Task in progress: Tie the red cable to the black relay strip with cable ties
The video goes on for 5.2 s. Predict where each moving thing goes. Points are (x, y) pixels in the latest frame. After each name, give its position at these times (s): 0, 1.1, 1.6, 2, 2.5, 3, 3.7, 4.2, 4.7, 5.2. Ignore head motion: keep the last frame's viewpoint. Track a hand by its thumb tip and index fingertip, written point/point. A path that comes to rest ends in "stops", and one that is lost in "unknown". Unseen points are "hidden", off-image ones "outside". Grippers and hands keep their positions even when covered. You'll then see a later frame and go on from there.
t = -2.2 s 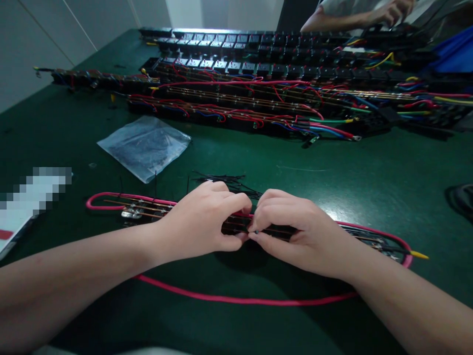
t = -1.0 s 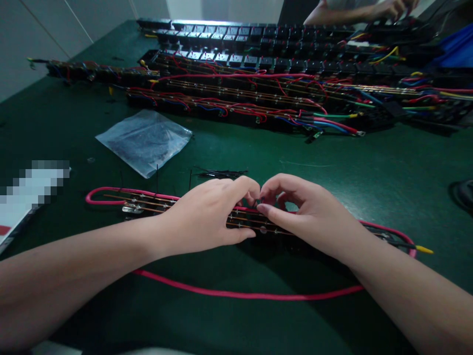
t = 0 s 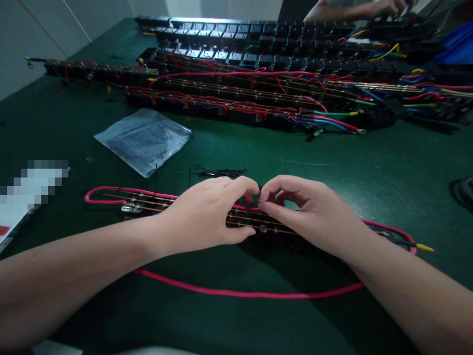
left hand: (249, 224)/(256, 199) (250, 224)/(248, 213) (249, 223)/(248, 209) (250, 224)/(249, 210) (249, 225)/(250, 211) (250, 224)/(252, 209) (250, 224)/(250, 211) (249, 223)/(250, 208) stops

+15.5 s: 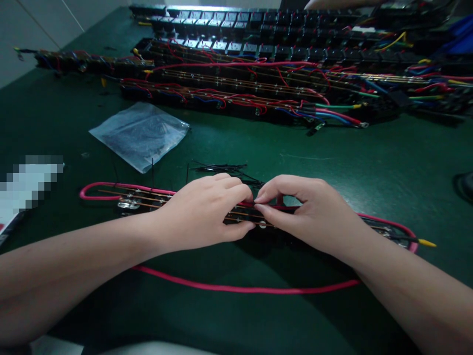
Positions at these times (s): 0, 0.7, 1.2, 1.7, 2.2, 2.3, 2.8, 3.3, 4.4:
left hand: (249, 219)/(245, 207) (250, 219)/(246, 208) (250, 220)/(246, 208) (250, 218)/(244, 209) (249, 220)/(245, 209) (248, 219)/(246, 209) (250, 220)/(246, 209) (254, 218)/(249, 205) (235, 197)/(253, 204)
right hand: (265, 205)/(261, 208) (265, 204)/(259, 207) (264, 206)/(260, 209) (263, 205)/(259, 207) (265, 206)/(259, 211) (264, 207)/(260, 213) (261, 206)/(257, 207) (259, 198)/(256, 204) (264, 192)/(261, 198)

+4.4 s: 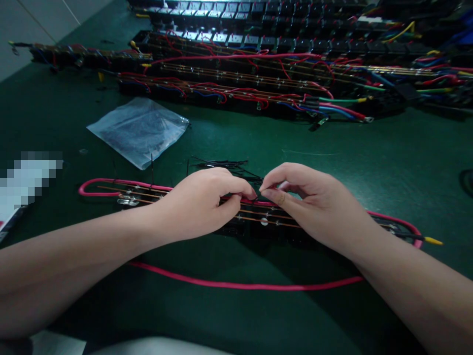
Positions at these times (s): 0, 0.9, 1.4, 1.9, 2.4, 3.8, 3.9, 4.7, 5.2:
left hand: (236, 193)/(254, 201) (220, 189)/(237, 198) (227, 191)/(246, 201) (232, 190)/(252, 200) (231, 192)/(251, 202) (249, 217)/(252, 200) (250, 216)/(251, 201) (249, 216)/(253, 202) (249, 216)/(257, 202)
right hand: (266, 188)/(263, 195) (262, 196)/(257, 200) (266, 196)/(260, 199) (271, 189)/(255, 198) (278, 194)/(267, 204) (276, 192)/(273, 207) (276, 193)/(274, 210) (279, 192)/(274, 206) (284, 193)/(273, 198)

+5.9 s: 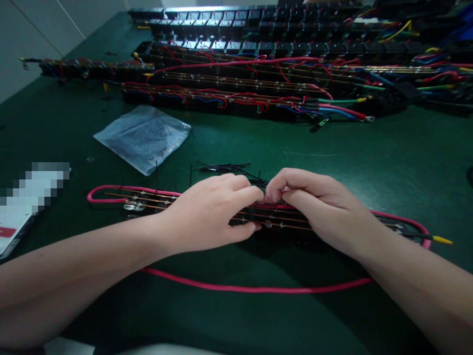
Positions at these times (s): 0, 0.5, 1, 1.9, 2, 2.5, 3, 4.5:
right hand: (286, 191)/(278, 205) (287, 192)/(283, 203) (294, 199)/(297, 209) (294, 200)/(296, 198) (294, 199)/(296, 198) (293, 199)/(294, 208) (288, 197)/(294, 209) (286, 192)/(277, 201)

